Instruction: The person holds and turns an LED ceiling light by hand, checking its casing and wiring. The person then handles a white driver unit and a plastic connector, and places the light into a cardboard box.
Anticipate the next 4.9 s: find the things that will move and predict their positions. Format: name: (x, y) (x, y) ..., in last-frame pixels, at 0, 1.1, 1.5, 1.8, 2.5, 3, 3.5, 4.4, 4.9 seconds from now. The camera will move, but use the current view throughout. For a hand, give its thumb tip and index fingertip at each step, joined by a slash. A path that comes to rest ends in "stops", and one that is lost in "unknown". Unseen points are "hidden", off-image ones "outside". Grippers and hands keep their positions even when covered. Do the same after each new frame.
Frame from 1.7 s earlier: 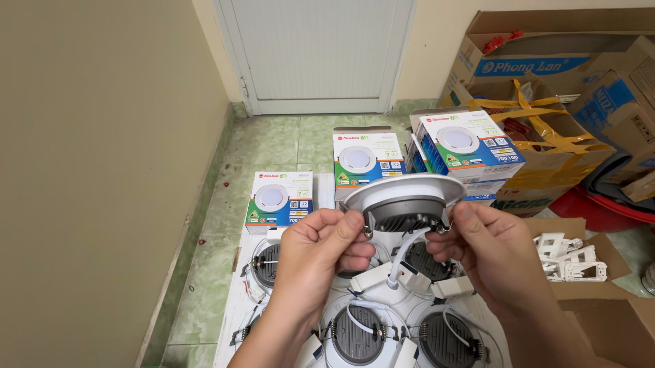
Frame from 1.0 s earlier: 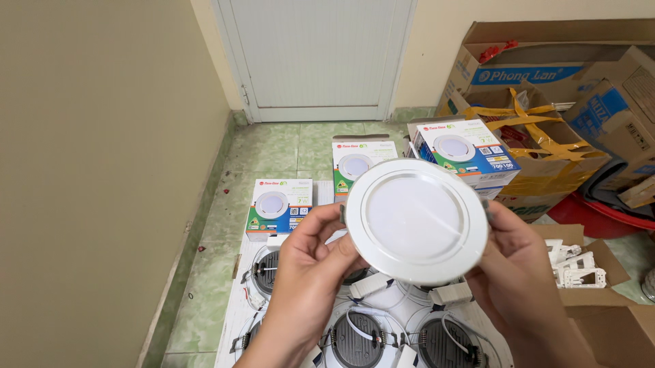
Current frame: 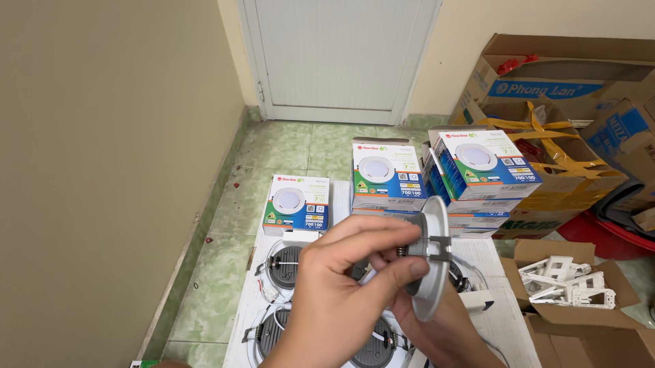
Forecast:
round white LED downlight: (428, 258) (429, 227) (414, 249) (408, 252) (413, 213) (410, 223) (408, 218) (407, 214) (409, 225)
left hand: (422, 263)/(417, 233) (371, 237)/(361, 183) (398, 249)/(380, 205) (410, 256)/(384, 213) (374, 227)/(368, 199) (379, 228)/(358, 226) (383, 231)/(361, 218) (380, 232)/(361, 208) (366, 222)/(367, 203)
right hand: (396, 262)/(398, 229) (483, 240)/(487, 209) (462, 258)/(462, 229) (446, 262)/(447, 235) (453, 243)/(461, 198) (447, 237)/(445, 233) (445, 240)/(444, 228) (452, 241)/(448, 210) (456, 236)/(448, 211)

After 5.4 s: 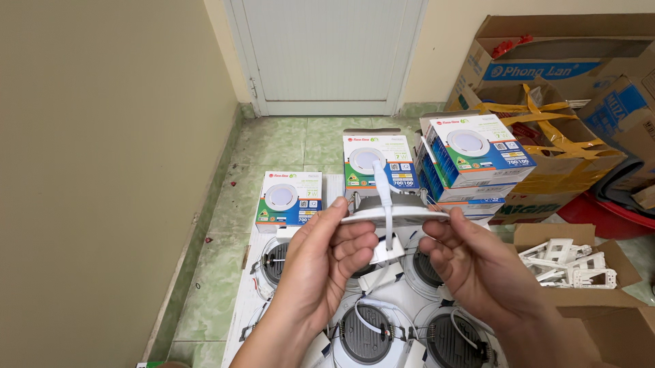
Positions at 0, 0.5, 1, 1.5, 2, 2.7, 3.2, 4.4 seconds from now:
round white LED downlight: (394, 210) (399, 208) (397, 199) (399, 199) (401, 199) (412, 202) (399, 197) (419, 216)
white LED driver unit: (388, 250) (388, 250) (388, 250) (388, 250) (388, 250) (388, 250) (388, 250) (443, 315)
left hand: (345, 202)/(352, 213) (344, 201)/(352, 211) (363, 223)/(342, 190) (366, 221)/(353, 204) (407, 248)/(382, 215) (410, 250)/(396, 225) (366, 220)/(357, 220) (402, 257)/(397, 250)
right hand: (456, 214)/(432, 215) (459, 213)/(439, 215) (439, 229)/(446, 203) (436, 224)/(435, 243) (416, 231)/(402, 232) (408, 250)/(396, 253) (428, 228)/(429, 234) (439, 257)/(448, 239)

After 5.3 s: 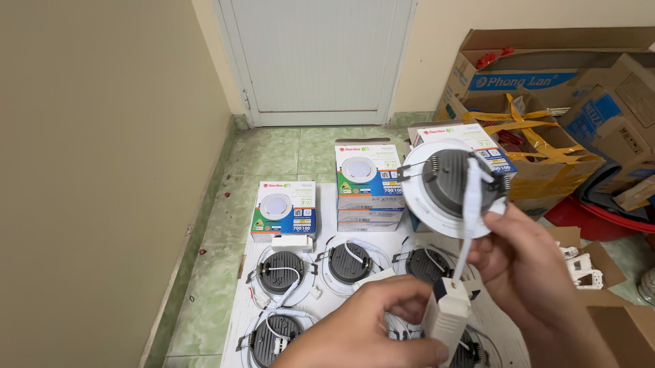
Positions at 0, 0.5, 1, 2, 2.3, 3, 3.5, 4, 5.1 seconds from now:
round white LED downlight: (452, 188) (379, 244) (374, 275) (362, 363) stops
white LED driver unit: (445, 321) (380, 293) (379, 308) (388, 323) (385, 325) (394, 322) stops
left hand: (443, 351)/(445, 304) (419, 325)/(407, 277) (394, 285)/(398, 267) (370, 287)/(399, 268) (369, 290)/(396, 270) (380, 298)/(399, 278) (384, 300)/(392, 273) stops
right hand: (485, 218)/(474, 209) (401, 264)/(401, 255) (404, 282)/(405, 258) (401, 349)/(405, 319) (390, 353)/(408, 322) (409, 332)/(401, 347) (416, 330)/(396, 343) (433, 319)/(391, 322) (427, 320)/(381, 327)

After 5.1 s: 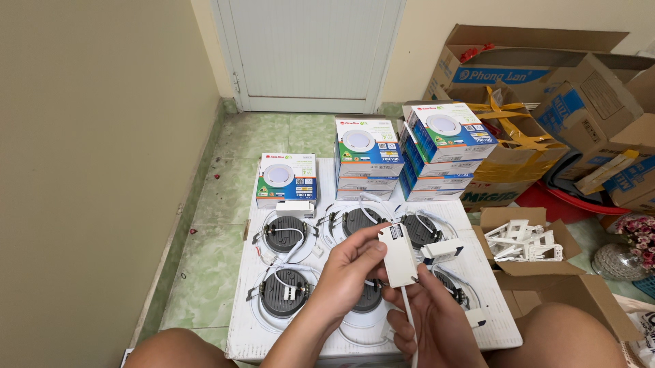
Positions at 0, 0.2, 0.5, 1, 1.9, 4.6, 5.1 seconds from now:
white LED driver unit: (398, 256) (398, 255) (396, 259) (392, 257) (388, 257) (377, 249) (377, 241)
left hand: (384, 246)/(392, 227) (382, 246)/(392, 228) (382, 248)/(394, 233) (385, 246)/(395, 234) (380, 243)/(386, 235) (384, 238)/(369, 235) (342, 217)/(362, 233)
right hand: (421, 265)/(380, 274) (420, 265)/(387, 274) (413, 271)/(384, 276) (415, 271)/(389, 277) (396, 284)/(395, 275) outside/(411, 313) (385, 262)/(378, 229)

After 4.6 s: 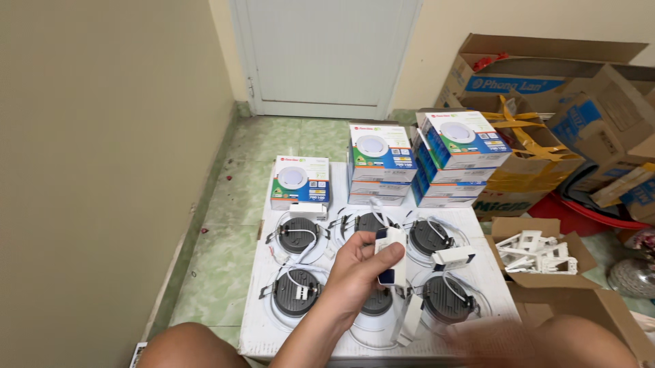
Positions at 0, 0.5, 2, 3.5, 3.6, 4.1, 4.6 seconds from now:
round white LED downlight: (376, 302) (376, 302) (376, 302) (391, 242) (389, 244) (404, 262) (421, 300)
white LED driver unit: (390, 257) (391, 249) (355, 227) (360, 247) (353, 242) (368, 249) (398, 278)
left hand: (397, 246)/(381, 242) (356, 224)/(375, 240) (332, 219)/(354, 216) (355, 231)/(346, 215) (359, 232)/(347, 217) (390, 251)/(375, 215) (420, 292)/(411, 240)
right hand: outside/(426, 322) (399, 270)/(392, 236) (388, 280)/(381, 268) (407, 265)/(407, 243) (405, 267)/(410, 245) (472, 256)/(460, 257) (468, 255)/(460, 235)

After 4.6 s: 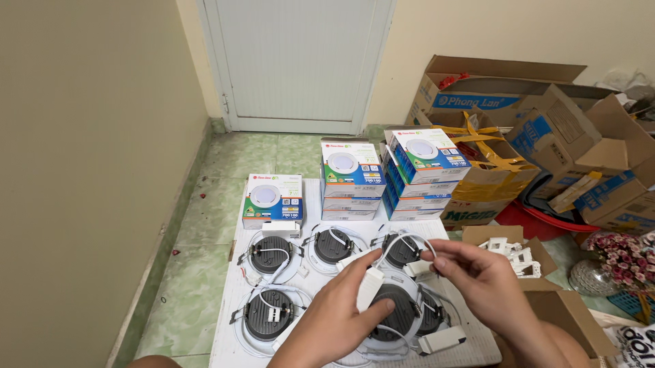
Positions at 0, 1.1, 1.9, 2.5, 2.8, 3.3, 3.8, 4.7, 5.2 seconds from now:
round white LED downlight: (391, 310) (389, 302) (382, 286) (386, 288) (390, 290) (388, 287) (393, 279) (426, 277) (433, 272)
white LED driver unit: (368, 289) (356, 279) (346, 271) (350, 274) (353, 275) (353, 275) (361, 269) (399, 265) (410, 262)
left hand: (390, 302)/(380, 250) (381, 287)/(377, 247) (369, 269)/(363, 244) (374, 273)/(366, 246) (377, 273)/(370, 248) (376, 272)/(366, 247) (373, 272)/(370, 242) (381, 190)/(360, 179) (330, 155)/(312, 167)
right hand: (436, 263)/(428, 243) (425, 283)/(406, 266) (416, 316)/(414, 279) (399, 319)/(413, 275) (401, 322)/(417, 276) (411, 318)/(414, 271) (418, 302)/(418, 270) (450, 299)/(449, 269) (455, 296)/(457, 268)

